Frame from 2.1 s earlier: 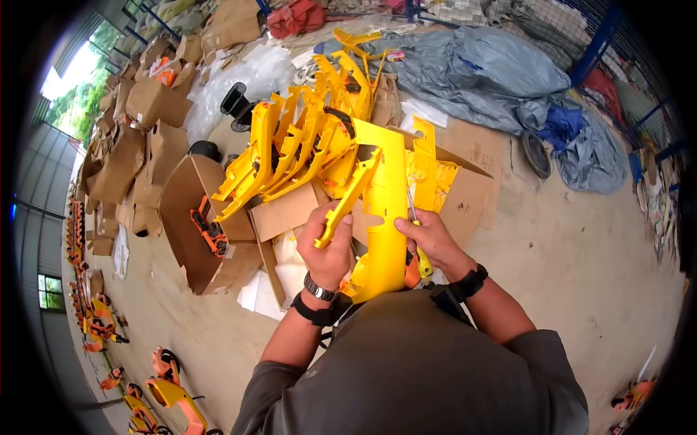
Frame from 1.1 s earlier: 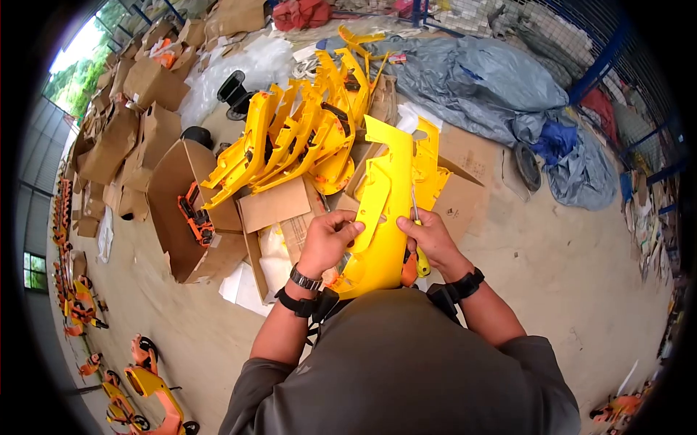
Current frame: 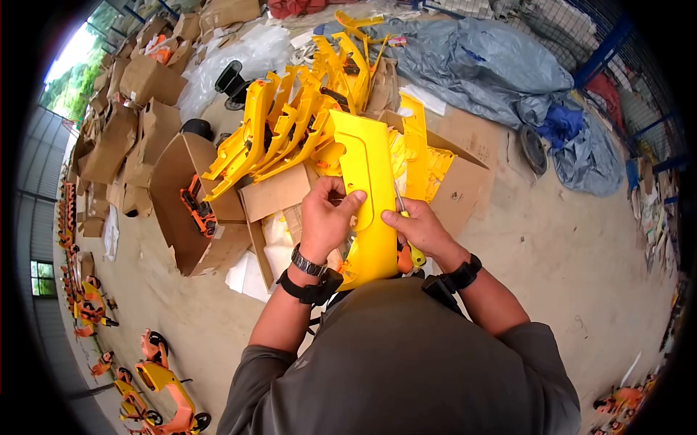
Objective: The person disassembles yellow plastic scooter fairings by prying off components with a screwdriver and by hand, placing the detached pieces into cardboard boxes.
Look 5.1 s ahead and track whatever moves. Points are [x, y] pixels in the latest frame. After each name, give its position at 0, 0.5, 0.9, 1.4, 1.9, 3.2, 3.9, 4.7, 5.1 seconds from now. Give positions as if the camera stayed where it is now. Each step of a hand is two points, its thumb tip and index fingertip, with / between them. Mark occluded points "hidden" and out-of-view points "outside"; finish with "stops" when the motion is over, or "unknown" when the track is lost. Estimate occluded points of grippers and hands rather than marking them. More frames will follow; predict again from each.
large yellow scooter fairing with orange light: [379, 223] [372, 228] [373, 221] [379, 218] [367, 235] [380, 170] [371, 178] [358, 184] [359, 184]
yellow-handled screwdriver: [411, 238] [409, 247] [407, 256] [417, 262] [405, 255] [504, 136] [509, 122] [381, 171] [383, 173]
small yellow cover panel: [355, 179] [354, 180] [353, 182] [354, 185] [343, 203] [330, 127] [312, 132] [298, 140] [315, 139]
left hand: [360, 193]/[349, 193] [358, 191]/[347, 192] [360, 196]/[346, 194] [364, 200]/[348, 202] [365, 202]/[358, 185] [291, 70]/[326, 41] [239, 90]/[301, 43] [311, 161]/[307, 129] [353, 167]/[329, 124]
right hand: [384, 214]/[379, 216] [375, 221]/[368, 216] [368, 219]/[363, 206] [371, 227]/[367, 210] [366, 241]/[371, 223] [544, 121]/[475, 110] [513, 91]/[481, 74] [353, 187]/[358, 169] [357, 185]/[362, 170]

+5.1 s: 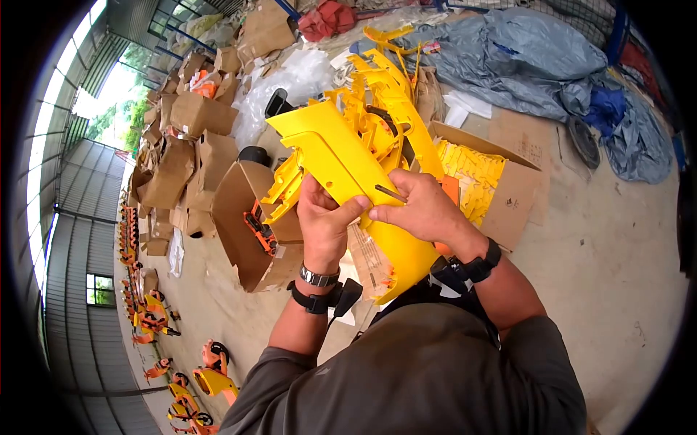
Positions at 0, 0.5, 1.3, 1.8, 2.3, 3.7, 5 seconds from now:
large yellow scooter fairing with orange light: [376, 212] [391, 218] [400, 268] [387, 266] [385, 269] [379, 269] [374, 268]
yellow-handled screwdriver: [401, 198] [432, 165] [468, 197] [491, 276] [507, 293] [436, 176] [445, 290]
small yellow cover panel: [329, 174] [371, 185] [425, 230] [442, 271] [446, 292] [430, 292] [424, 290]
left hand: [365, 197]/[339, 159] [394, 216]/[383, 180] [432, 255]/[427, 236] [442, 285]/[445, 267] [440, 306]/[438, 292] [423, 305]/[425, 289] [431, 303]/[433, 292]
right hand: [374, 213]/[382, 196] [397, 179]/[397, 149] [441, 221]/[448, 205] [463, 276]/[474, 257] [481, 289]/[492, 264] [424, 194]/[419, 183] [449, 296]/[449, 285]

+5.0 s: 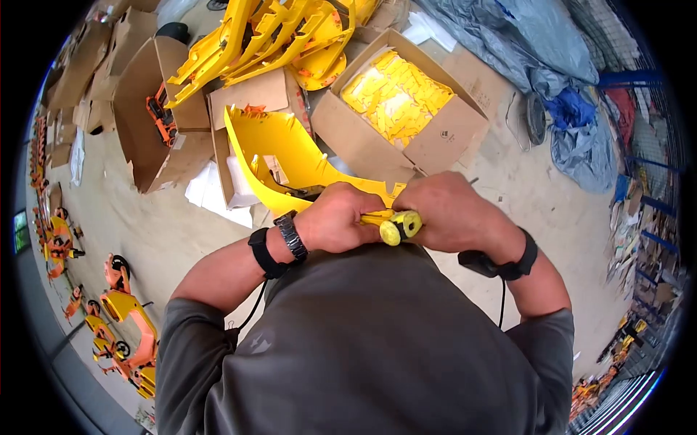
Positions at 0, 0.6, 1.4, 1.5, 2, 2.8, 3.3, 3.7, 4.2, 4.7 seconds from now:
large yellow scooter fairing with orange light: [310, 176] [301, 186] [299, 173] [295, 175] [285, 177] [285, 180] [279, 182] [285, 170] [330, 157] [275, 232]
yellow-handled screwdriver: [405, 223] [407, 229] [505, 151] [504, 136] [398, 129] [376, 193] [364, 221] [407, 115] [459, 171] [433, 186]
small yellow cover panel: [376, 217] [372, 222] [385, 218] [385, 219] [377, 212] [365, 214] [363, 201] [362, 191] hidden hidden
left hand: [384, 237]/[386, 221] [356, 235]/[368, 212] [357, 230]/[358, 209] [355, 231]/[354, 212] [353, 226]/[351, 207] [360, 224]/[350, 215] [355, 224]/[350, 220] [339, 202]/[336, 184] [271, 135]/[281, 116] [122, 266]/[137, 249]
right hand: [409, 232]/[411, 217] [404, 239]/[406, 231] [465, 167]/[470, 147] [477, 134]/[480, 103] [372, 113]/[374, 122] [372, 190]/[374, 181] [377, 221]/[374, 214] [375, 129]/[375, 119] [434, 163]/[428, 155] [412, 184]/[401, 152]

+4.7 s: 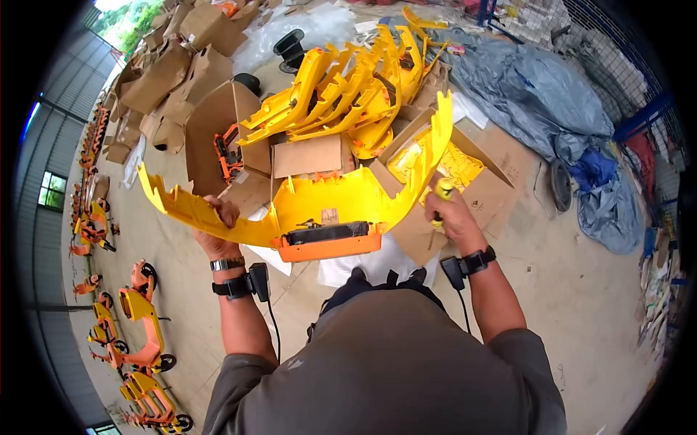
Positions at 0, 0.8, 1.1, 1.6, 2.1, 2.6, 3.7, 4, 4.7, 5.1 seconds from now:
large yellow scooter fairing with orange light: [325, 212] [245, 254] [235, 265] [222, 297] [228, 289] [211, 276] [158, 210] stops
yellow-handled screwdriver: [441, 201] [237, 263] [260, 244] [299, 199] [285, 195] [271, 191] [138, 162] [147, 165] [146, 177] [154, 170]
small yellow cover panel: hidden hidden hidden hidden [314, 191] [270, 204] [143, 193] [152, 194] [149, 199] [154, 196]
left hand: [195, 208]/[214, 201] [239, 284]/[237, 275] [208, 287]/[208, 284] [194, 302]/[199, 306] [202, 300]/[203, 303] [192, 286]/[192, 287] [160, 212]/[167, 193] [160, 207]/[167, 193] stops
right hand: [425, 196]/[419, 178] [229, 273]/[241, 264] [253, 253]/[258, 241] [301, 198]/[302, 198] [313, 202]/[316, 202] [267, 198]/[271, 195] [139, 176]/[138, 170] [147, 177]/[146, 168] [147, 183]/[142, 177] [151, 181]/[150, 167]

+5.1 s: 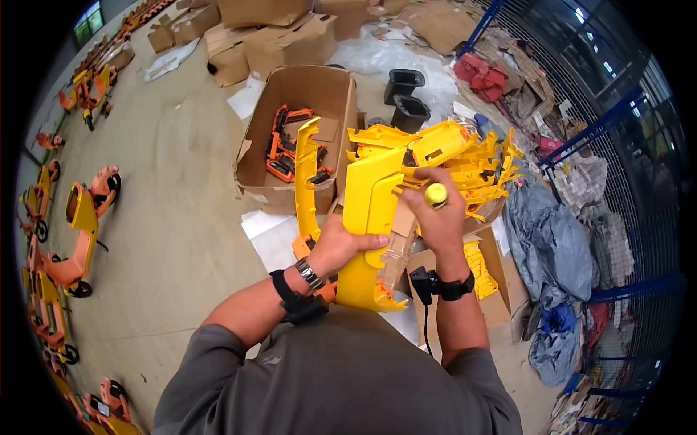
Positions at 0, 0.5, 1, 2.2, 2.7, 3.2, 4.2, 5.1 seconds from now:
large yellow scooter fairing with orange light: [357, 228] [360, 244] [357, 251] [356, 240] [365, 242] [346, 242] [340, 244] [368, 263]
yellow-handled screwdriver: [436, 196] [408, 210] [406, 229] [397, 248] [381, 240] [445, 240] [406, 263] [350, 257]
small yellow cover panel: [382, 214] [383, 224] [368, 219] [358, 227] [360, 228] [337, 238] [326, 243] [336, 254]
left hand: [387, 241]/[385, 223] [388, 253]/[384, 234] [370, 221]/[371, 204] [337, 218]/[340, 192] [358, 239]/[353, 206] [330, 235]/[323, 206] [317, 244]/[310, 214] [331, 254]/[327, 224]
right hand: [403, 193]/[414, 172] [380, 216]/[383, 207] [382, 231]/[383, 211] [378, 255]/[384, 237] [368, 242]/[372, 230] [464, 244]/[465, 233] [421, 282]/[422, 265] [340, 263]/[344, 255]

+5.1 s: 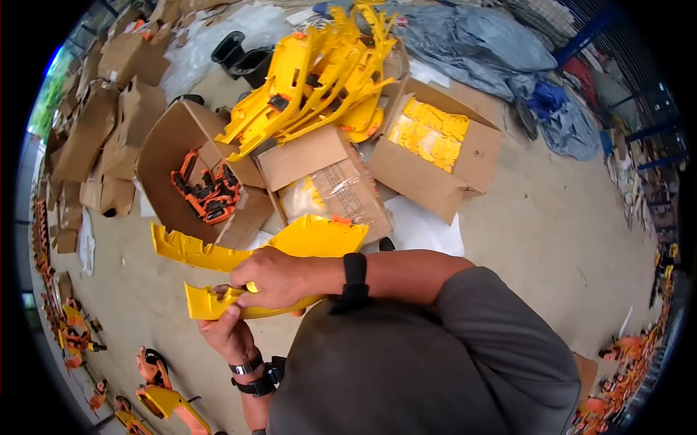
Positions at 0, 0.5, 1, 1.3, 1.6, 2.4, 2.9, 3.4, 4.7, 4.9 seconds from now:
large yellow scooter fairing with orange light: [272, 272] [232, 290] [228, 305] [223, 321] [206, 338] [211, 329] [214, 323] [194, 334] [297, 419] [294, 426]
yellow-handled screwdriver: [251, 287] [265, 276] [272, 290] [312, 227] [325, 208] [224, 282] [215, 249] [212, 328] [309, 340] hidden
small yellow cover panel: [237, 298] [220, 290] [210, 278] [192, 298] [193, 327] [186, 333] [188, 332] [182, 337] hidden hidden
left hand: [232, 305]/[210, 284] [203, 300]/[177, 276] [231, 303]/[218, 286] [216, 309]/[207, 297] [210, 335]/[202, 326] [203, 343]/[190, 324] [211, 340]/[196, 324] [201, 347]/[189, 330] [281, 419]/[277, 422] [273, 428]/[273, 430]
right hand: [245, 303]/[246, 290] [259, 296]/[258, 285] [242, 291]/[236, 281] [277, 203]/[279, 203] [311, 174]/[314, 170] [232, 263]/[233, 246] [218, 225]/[212, 209] [211, 347]/[213, 332] [299, 353]/[299, 348] [310, 345]/[310, 339]

